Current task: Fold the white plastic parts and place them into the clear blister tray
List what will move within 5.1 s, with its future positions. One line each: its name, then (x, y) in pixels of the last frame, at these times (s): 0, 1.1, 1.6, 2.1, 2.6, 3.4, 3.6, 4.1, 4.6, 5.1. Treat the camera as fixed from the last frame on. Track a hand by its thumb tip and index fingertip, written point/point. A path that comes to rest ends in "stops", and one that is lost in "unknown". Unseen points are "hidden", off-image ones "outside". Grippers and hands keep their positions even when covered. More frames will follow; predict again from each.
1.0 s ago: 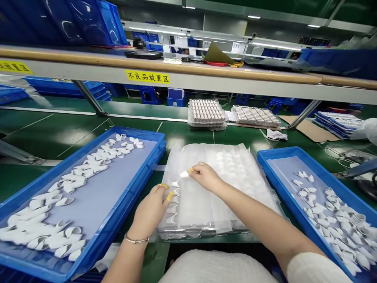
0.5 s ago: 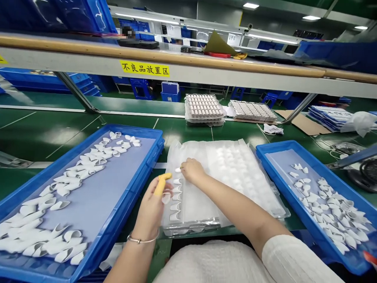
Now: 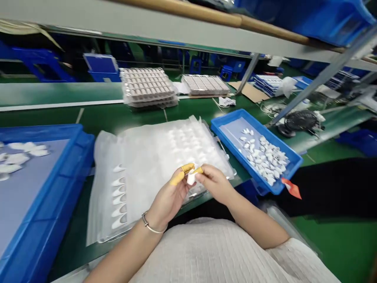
white plastic part: (191, 178) (211, 180) (212, 181) (209, 183) (209, 186) (212, 180) (210, 181) (209, 186) stops
left hand: (185, 172)/(193, 167) (210, 185)/(210, 172) (208, 188)/(211, 180) (205, 190)/(208, 183) (202, 192)/(204, 191) (212, 185)/(210, 177) (208, 187)/(208, 180) (205, 191)/(207, 186) (205, 191)/(206, 184) (208, 190)/(208, 183)
right hand: (195, 177)/(197, 183) (215, 175)/(216, 181) (206, 186)/(222, 184) (222, 168)/(221, 175) (213, 183)/(216, 188) (219, 174)/(215, 177) (211, 183)/(215, 181) (213, 186)/(215, 187) (212, 188)/(217, 187) (213, 183)/(213, 186)

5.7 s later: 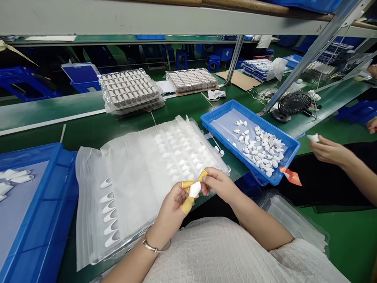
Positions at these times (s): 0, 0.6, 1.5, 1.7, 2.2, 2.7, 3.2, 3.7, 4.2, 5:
left hand: (196, 195)/(195, 185) (196, 193)/(196, 185) (193, 188)/(197, 181) (192, 188)/(195, 182) (193, 197)/(196, 188) (193, 196)/(194, 187) (191, 196)/(191, 190) (192, 196)/(193, 189) (191, 197)/(192, 190) (190, 199)/(192, 190)
right hand: (199, 179)/(202, 184) (194, 188)/(202, 187) (200, 183)/(201, 186) (201, 186)/(199, 187) (196, 176)/(202, 189) (200, 179)/(203, 187) (197, 184)/(201, 188) (199, 186)/(203, 188) (198, 186)/(202, 187) (199, 175)/(204, 187)

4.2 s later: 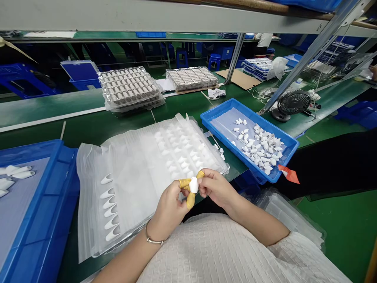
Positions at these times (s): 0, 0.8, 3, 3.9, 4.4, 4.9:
white plastic part: (193, 185) (194, 187) hidden hidden hidden (106, 173)
white plastic part: hidden hidden hidden hidden (222, 144) (216, 174)
right hand: (197, 182)/(201, 183) (198, 171)/(203, 183) unknown

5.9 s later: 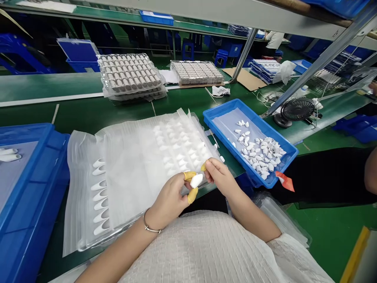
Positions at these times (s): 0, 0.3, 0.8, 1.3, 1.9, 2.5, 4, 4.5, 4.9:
white plastic part: (197, 181) (194, 177) (198, 184) (201, 191) (196, 182) (200, 191) hidden hidden hidden
left hand: (193, 188)/(196, 179) (194, 185)/(196, 175) (199, 193)/(196, 186) (198, 199)/(200, 191) (197, 187)/(198, 181) (194, 196)/(197, 190) unknown
right hand: (204, 163)/(206, 175) (200, 172)/(200, 178) (195, 191)/(205, 187) (208, 166)/(209, 177) (203, 182)/(200, 182) (203, 170)/(205, 182) (196, 136)/(192, 136) (223, 163)/(220, 156) (231, 160)/(232, 153)

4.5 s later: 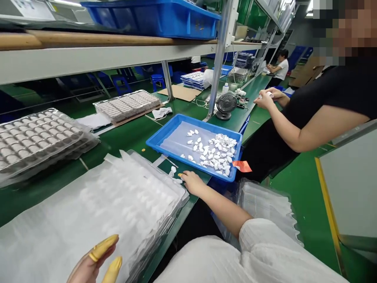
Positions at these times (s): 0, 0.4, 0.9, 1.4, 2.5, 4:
white plastic part: hidden (187, 173) (123, 256) (105, 280) outside outside
right hand: (186, 183)/(180, 178) (186, 179)/(185, 171) (138, 257)/(143, 231) (136, 221)/(150, 224) (117, 260)/(138, 253) (123, 243)/(135, 249)

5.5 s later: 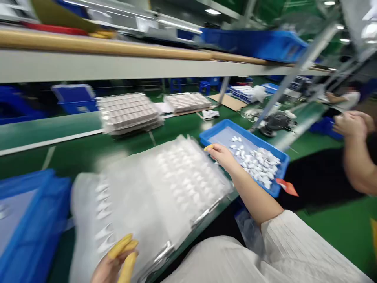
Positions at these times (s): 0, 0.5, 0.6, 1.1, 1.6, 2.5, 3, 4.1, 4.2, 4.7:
white plastic part: hidden (222, 163) (221, 162) (236, 170) (215, 199) (208, 201) (211, 205) (207, 210) (201, 216) (95, 182)
right hand: (208, 149)/(206, 152) (225, 170)/(224, 168) (223, 166)/(221, 163) (239, 167)/(236, 173) (213, 207)/(220, 201) (213, 197)/(214, 202) (206, 220)/(218, 208) (209, 202)/(210, 210) (203, 208)/(205, 214) (102, 177)/(109, 182)

